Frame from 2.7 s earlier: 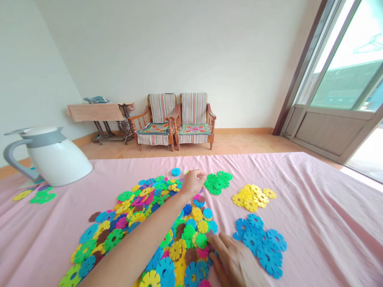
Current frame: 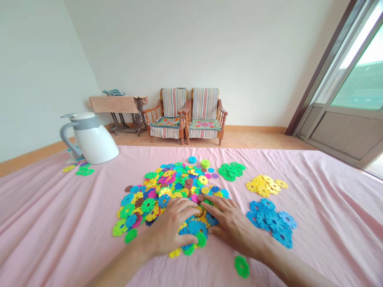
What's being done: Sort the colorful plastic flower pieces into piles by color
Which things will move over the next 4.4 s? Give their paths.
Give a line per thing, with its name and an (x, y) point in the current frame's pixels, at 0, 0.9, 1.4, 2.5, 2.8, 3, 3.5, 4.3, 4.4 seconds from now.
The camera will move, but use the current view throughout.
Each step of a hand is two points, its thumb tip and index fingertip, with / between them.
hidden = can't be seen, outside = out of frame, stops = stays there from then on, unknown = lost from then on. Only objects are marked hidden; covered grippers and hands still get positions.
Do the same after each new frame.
dark blue flower piece: (211, 218) (240, 199) hidden hidden hidden hidden hidden hidden hidden
yellow flower piece: hidden hidden hidden (208, 215) (211, 208) (208, 209) (258, 181) stops
left hand: (196, 244)/(203, 217) (190, 212)/(192, 202) (199, 238)/(202, 213) (192, 220)/(199, 205) (193, 220)/(199, 211) (194, 220)/(199, 212) (194, 218)/(198, 211) (189, 210)/(192, 204) (189, 210)/(192, 205)
right hand: (211, 226)/(200, 205) (235, 202)/(230, 194) (226, 211)/(219, 206) (212, 218)/(210, 213) (209, 210)/(214, 213) (209, 211)/(212, 214) (260, 178)/(259, 178) (206, 227)/(197, 223) (214, 212)/(206, 212)

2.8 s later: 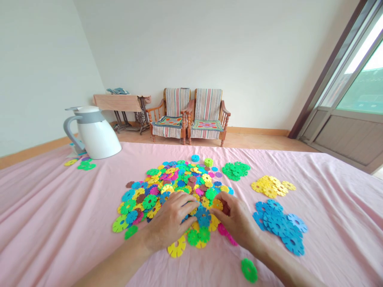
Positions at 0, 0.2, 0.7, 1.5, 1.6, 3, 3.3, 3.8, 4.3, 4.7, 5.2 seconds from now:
yellow flower piece: (217, 206) (213, 206) (264, 181) (264, 178) (264, 178) hidden hidden hidden hidden hidden hidden
yellow flower piece: hidden hidden hidden hidden (211, 222) (211, 220) (213, 220) (262, 179) (263, 176) stops
light blue flower piece: hidden hidden hidden (200, 211) (200, 211) (200, 211) (200, 211) (200, 211) (205, 217) (208, 216) (243, 197)
left hand: (197, 218)/(203, 209) (198, 218)/(203, 210) (197, 216)/(202, 209) (192, 208)/(196, 201) (192, 208)/(196, 203) (200, 223)/(205, 213) (199, 220)/(205, 210) (198, 219)/(203, 214) (188, 205)/(194, 201) (189, 206)/(195, 203) (191, 207)/(194, 205)
right hand: (214, 208)/(219, 211) (213, 209)/(217, 212) (267, 178)/(266, 178) (211, 225)/(201, 221) (219, 211)/(210, 210) (214, 226)/(213, 217) (214, 219)/(213, 222) (266, 178)/(263, 177) (209, 224)/(199, 210) (211, 214)/(205, 213) (241, 189)/(238, 194)

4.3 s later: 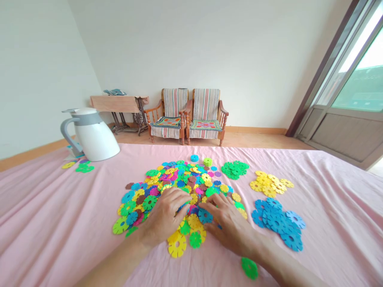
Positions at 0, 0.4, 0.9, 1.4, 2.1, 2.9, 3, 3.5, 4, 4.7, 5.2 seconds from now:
light blue flower piece: (205, 215) (209, 215) (242, 195) (235, 194) (213, 217) (190, 153) (191, 152) (194, 154) stops
green flower piece: hidden hidden hidden hidden hidden (211, 192) (211, 192) (211, 192) (211, 192) (212, 192) (225, 180)
left hand: (189, 204)/(194, 201) (190, 206)/(195, 203) (191, 206)/(195, 204) (191, 209)/(195, 202) (209, 227)/(216, 207) (191, 157)/(188, 152) (192, 157)/(190, 152) (195, 159)/(194, 156) (196, 156)/(196, 152) (187, 205)/(190, 206) (185, 203)/(190, 204)
right hand: (209, 223)/(199, 209) (211, 213)/(205, 213) (240, 188)/(238, 193) (235, 192)/(234, 191) (214, 216)/(212, 208) (221, 202)/(219, 195) (222, 203)/(218, 197) (221, 204)/(217, 197) (227, 198)/(221, 195) (212, 196)/(215, 191) (223, 182)/(222, 184)

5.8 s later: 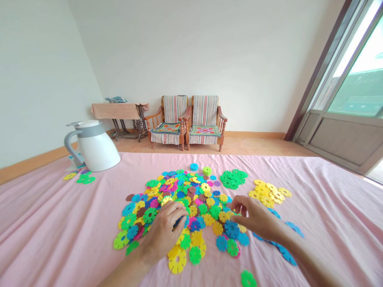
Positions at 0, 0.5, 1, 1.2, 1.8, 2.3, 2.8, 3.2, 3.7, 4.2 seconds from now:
blue flower piece: (232, 229) (232, 228) (266, 216) hidden hidden hidden hidden hidden hidden hidden
right hand: (235, 217)/(233, 213) (238, 227)/(238, 224) (254, 197)/(256, 206) (232, 191)/(225, 185) (215, 189)/(211, 185) (218, 193)/(208, 191) (231, 224)/(224, 213) (217, 224)/(211, 220) (217, 212)/(213, 199) (224, 213)/(217, 211)

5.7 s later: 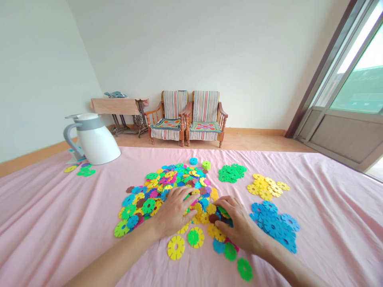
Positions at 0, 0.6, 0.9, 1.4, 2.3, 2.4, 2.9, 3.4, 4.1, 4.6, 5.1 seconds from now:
mixed heap of plastic flower pieces: (181, 202) (187, 207) (187, 208) (192, 205) (194, 204) (191, 204) (188, 198) (187, 196) (182, 192) stops
left hand: (195, 211)/(203, 197) (153, 223)/(154, 189) (146, 235)/(145, 196) (176, 220)/(175, 185) (199, 202)/(210, 175) (191, 195)/(203, 176) outside/(213, 245) (200, 265)/(198, 259) (128, 211)/(132, 214) (167, 211)/(169, 207) (140, 208)/(143, 196)
right hand: (221, 221)/(212, 206) (237, 254)/(228, 214) (239, 270)/(229, 218) (236, 265)/(229, 220) (198, 266)/(187, 229) (188, 263)/(181, 226) (233, 214)/(228, 204) (234, 216)/(228, 207) (233, 217)/(227, 210) stops

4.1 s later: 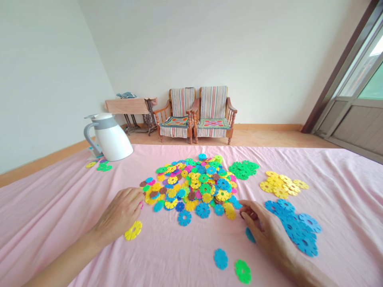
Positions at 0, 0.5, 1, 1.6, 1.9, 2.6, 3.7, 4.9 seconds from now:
large yellow flower piece: (133, 230) (133, 230) (133, 230) (135, 228) (134, 232) (215, 226) stops
left hand: (142, 203)/(146, 206) (178, 205)/(180, 200) (153, 200)/(156, 190) (134, 230)/(142, 220) (130, 237)/(135, 229) (151, 198)/(148, 197) (173, 184)/(173, 183) (168, 190)/(171, 187)

